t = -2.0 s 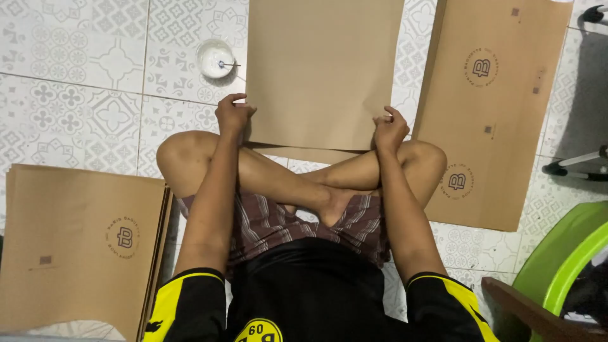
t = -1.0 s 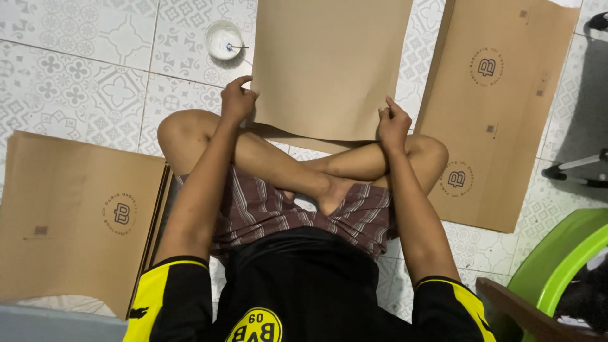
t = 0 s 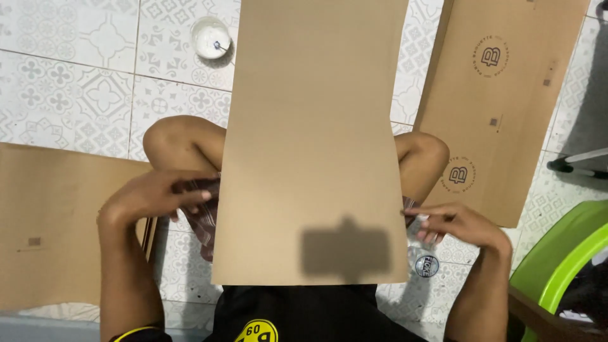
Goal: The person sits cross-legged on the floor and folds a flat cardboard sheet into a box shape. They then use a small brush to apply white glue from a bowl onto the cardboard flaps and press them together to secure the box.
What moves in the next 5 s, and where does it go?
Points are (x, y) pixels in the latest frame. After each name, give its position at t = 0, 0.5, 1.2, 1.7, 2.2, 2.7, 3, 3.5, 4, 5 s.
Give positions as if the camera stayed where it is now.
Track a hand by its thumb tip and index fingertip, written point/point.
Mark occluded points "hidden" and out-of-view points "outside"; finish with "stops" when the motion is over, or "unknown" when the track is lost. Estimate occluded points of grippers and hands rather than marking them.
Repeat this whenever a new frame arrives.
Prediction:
brown cardboard sheet with printed logo: (313, 128) (316, 114) (321, 106) (319, 111) (321, 121) (318, 148) (320, 167) (309, 173) (303, 169) (302, 171)
left hand: (211, 195)/(217, 181) (252, 78)/(240, 61) (255, 71)/(249, 51) (257, 63)/(250, 48) (254, 64)/(253, 50) (249, 71)/(244, 73) (242, 73)/(245, 79) (236, 70)/(236, 66) (236, 86)/(227, 64) (236, 97)/(230, 86)
right hand: (423, 225)/(405, 215) (385, 89)/(390, 90) (387, 87)/(397, 82) (389, 80)/(396, 73) (398, 87)/(407, 77) (409, 107)/(406, 100) (408, 102)/(405, 103) (308, 118)/(307, 86) (311, 124)/(306, 87) (294, 108)/(290, 94)

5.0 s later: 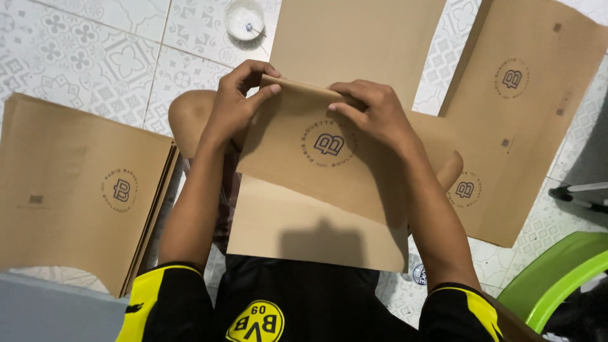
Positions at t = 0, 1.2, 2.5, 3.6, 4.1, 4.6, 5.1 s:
brown cardboard sheet with printed logo: (331, 169) (331, 165) (339, 164) (339, 159) (328, 157) (333, 160) (318, 159)
left hand: (278, 87)/(275, 75) (375, 128)/(377, 110) (441, 138)/(444, 131) (443, 138)/(440, 128) (398, 129)/(386, 123) (331, 134)/(322, 116) (286, 125)/(277, 108)
right hand: (333, 106)/(330, 92) (415, 152)/(427, 122) (437, 140)/(453, 138) (462, 136)/(470, 138) (412, 137)/(425, 124) (368, 136)/(375, 124) (339, 125)/(344, 116)

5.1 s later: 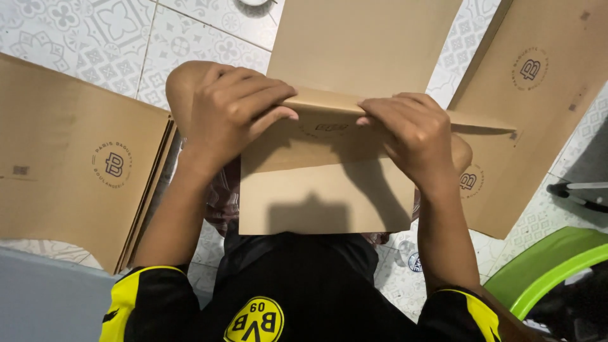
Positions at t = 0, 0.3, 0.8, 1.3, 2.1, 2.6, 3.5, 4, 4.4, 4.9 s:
brown cardboard sheet with printed logo: (333, 152) (332, 150) (328, 150) (319, 150) (319, 148) (333, 153) (350, 131) (355, 115) (352, 103) (360, 95)
left hand: (301, 113)/(292, 94) (266, 102)/(258, 87) (258, 94)/(253, 85) (267, 92)/(261, 85) (247, 78)/(246, 76) (257, 89)/(253, 86) outside outside outside (300, 70)/(310, 53)
right hand: (358, 116)/(364, 108) (354, 112)/(357, 101) (328, 109)/(328, 95) (298, 95)/(294, 90) (274, 92)/(269, 86) (261, 91)/(259, 89) (481, 71)/(486, 71) (533, 76)/(505, 62) (465, 124)/(456, 109) (445, 180)/(429, 167)

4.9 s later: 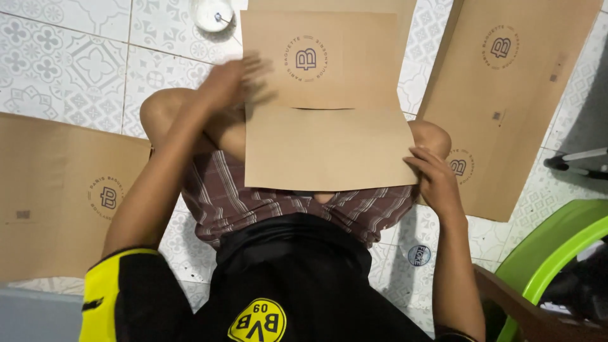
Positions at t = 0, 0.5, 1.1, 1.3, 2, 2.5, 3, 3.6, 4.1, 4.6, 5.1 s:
brown cardboard sheet with printed logo: (325, 100) (325, 107) (336, 101) (328, 98) (321, 104) (316, 107) (326, 96) (326, 101) (312, 107) stops
left hand: (263, 85)/(271, 67) (243, 170)/(266, 158) (232, 88)/(223, 71) (234, 88)/(236, 75) (245, 128)/(240, 114) (247, 128)/(242, 119) (240, 121)/(237, 108) (239, 118)/(237, 106) (236, 129)/(230, 116) (243, 130)/(239, 117) (246, 125)/(242, 120)
right hand: (424, 171)/(406, 160) (422, 161)/(413, 157) (449, 107)/(490, 78) (343, 132)/(365, 85) (310, 145)/(307, 114) (310, 150)/(308, 118) (407, 132)/(427, 111) (395, 133)/(399, 133) (271, 142)/(258, 120) (266, 134)/(260, 123) (332, 147)/(338, 126)

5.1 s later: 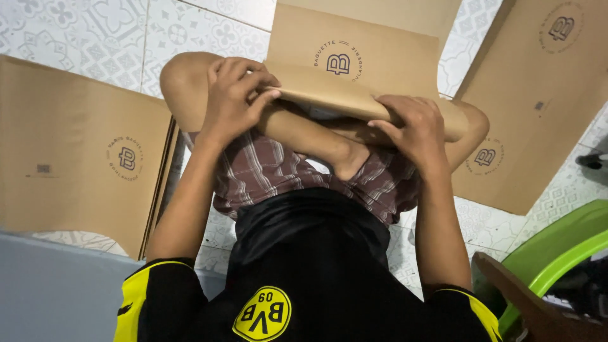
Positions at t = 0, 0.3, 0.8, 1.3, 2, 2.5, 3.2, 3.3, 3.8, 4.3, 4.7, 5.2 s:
left hand: (280, 91)/(275, 84) (340, 110)/(340, 100) (351, 112)/(347, 109) (340, 109)/(340, 105) (294, 101)/(291, 95) (293, 98)/(290, 96) (273, 89)/(267, 81) (269, 87)/(263, 78) (275, 87)/(274, 80) (281, 95)/(277, 84) (291, 87)/(294, 91) (298, 89)/(299, 92)
right hand: (369, 122)/(378, 100) (374, 118)/(378, 100) (376, 120)/(371, 109) (369, 117)/(368, 114) (321, 109)/(318, 103) (315, 105)/(310, 101) (314, 102)/(312, 97) (315, 101)/(311, 95) (386, 122)/(394, 111) (389, 114)/(391, 114) (388, 116)/(392, 113) (391, 124)/(399, 117)

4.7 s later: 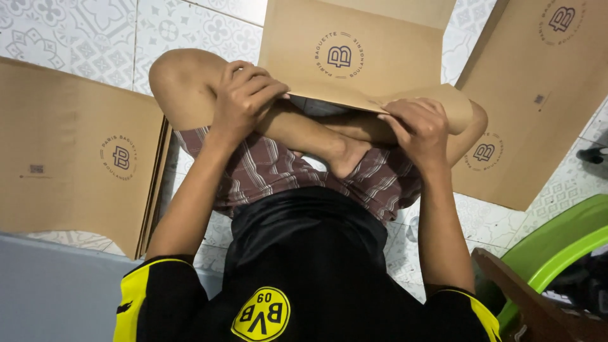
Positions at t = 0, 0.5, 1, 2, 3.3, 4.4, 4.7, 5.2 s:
brown cardboard sheet with printed logo: (353, 62) (357, 61) (371, 61) (389, 68) (381, 70) outside outside outside
left hand: (282, 84)/(285, 87) (289, 85)/(290, 88) (387, 110)/(384, 110) (444, 131)/(440, 130) (232, 93)/(242, 89) outside (287, 6)/outside (304, 47)/(294, 40)
right hand: (382, 113)/(386, 110) (385, 120)/(393, 113) (417, 123)/(425, 114) (450, 133)/(458, 132) (477, 131)/(469, 137) (475, 55)/(466, 55) (464, 50)/(464, 48) (326, 67)/(321, 79)

